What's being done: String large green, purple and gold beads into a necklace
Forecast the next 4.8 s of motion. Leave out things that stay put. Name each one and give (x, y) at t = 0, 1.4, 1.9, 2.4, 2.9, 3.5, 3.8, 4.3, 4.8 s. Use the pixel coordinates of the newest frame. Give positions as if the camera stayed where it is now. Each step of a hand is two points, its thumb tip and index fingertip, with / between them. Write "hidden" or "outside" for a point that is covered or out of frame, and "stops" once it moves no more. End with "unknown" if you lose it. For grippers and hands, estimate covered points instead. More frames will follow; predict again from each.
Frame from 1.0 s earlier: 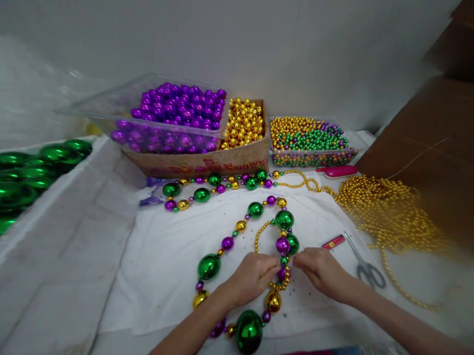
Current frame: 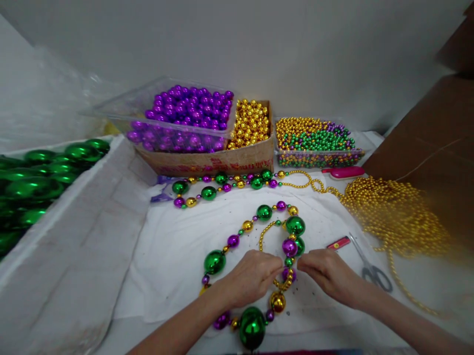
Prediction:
green, purple and gold bead necklace: (255, 270) (288, 287) (288, 285) (286, 286) (293, 277) (292, 267) (292, 268) (290, 268) (282, 274)
left hand: (282, 271)/(273, 284) (397, 348)/outside (390, 339)/(383, 351) (388, 343)/(385, 352) (392, 298)/(399, 270) (364, 167)/(382, 148) (353, 196)/(372, 179) (343, 229)/(364, 215) (321, 238)/(322, 241)

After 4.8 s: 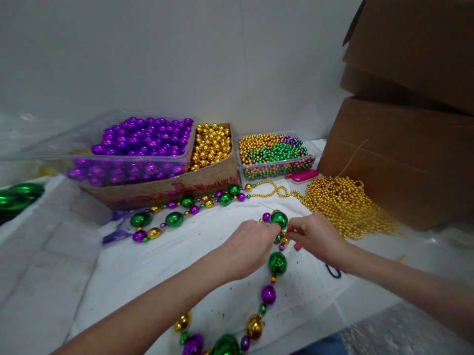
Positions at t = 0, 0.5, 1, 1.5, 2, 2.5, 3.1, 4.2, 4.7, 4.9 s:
green, purple and gold bead necklace: (241, 283) (232, 286) (236, 292) (236, 292) (232, 296) (230, 293) (228, 293) (199, 213) (217, 249) (217, 251)
left hand: (272, 239)/(276, 242) (267, 250)/(282, 243) (270, 268)/(271, 278) (270, 247)/(279, 237) (268, 261)/(275, 265) (264, 251)/(263, 261) (256, 252)/(267, 255) (164, 108)/(201, 114) (247, 241)/(246, 239) (245, 246)/(245, 245)
right hand: (287, 235)/(285, 240) (276, 247)/(276, 252) (280, 276)/(289, 271) (279, 245)/(278, 248) (279, 265)/(285, 265) (275, 237)/(277, 238) (272, 251)/(274, 244) (208, 99)/(221, 105) (253, 238)/(252, 238) (245, 249)/(248, 245)

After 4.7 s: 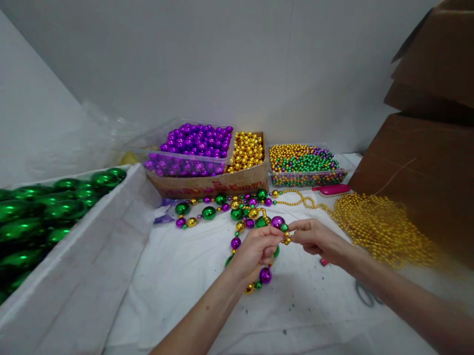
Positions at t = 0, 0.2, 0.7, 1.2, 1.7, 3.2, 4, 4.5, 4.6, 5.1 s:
green, purple and gold bead necklace: (256, 242) (256, 244) (256, 244) (255, 254) (255, 255) (254, 259) (246, 271) (242, 268) (245, 269) (252, 263)
left hand: (284, 239)/(282, 238) (283, 244)/(281, 242) (280, 259)/(283, 267) (286, 269)/(280, 273) (284, 269)/(269, 269) (264, 279)/(262, 289) (247, 347)/outside (245, 291)/(242, 309) (257, 288)/(253, 303) (289, 289)/(287, 296)
right hand: (288, 238)/(285, 238) (282, 246)/(281, 244) (289, 258)/(285, 253) (290, 275)/(284, 280) (281, 289)/(273, 273) (281, 270)/(268, 268) (274, 296)/(278, 304) (286, 289)/(291, 301) (290, 288)/(297, 302) (298, 281)/(302, 295)

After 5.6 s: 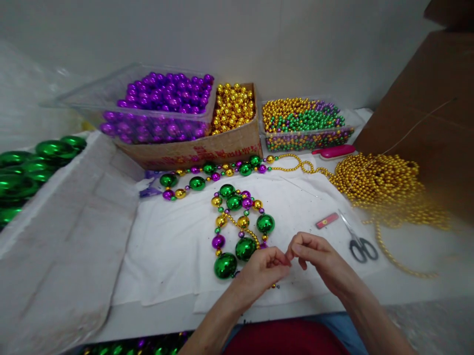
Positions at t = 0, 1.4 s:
left hand: (291, 268)/(288, 268) (276, 245)/(276, 256)
right hand: (291, 246)/(292, 257) (281, 263)/(274, 267)

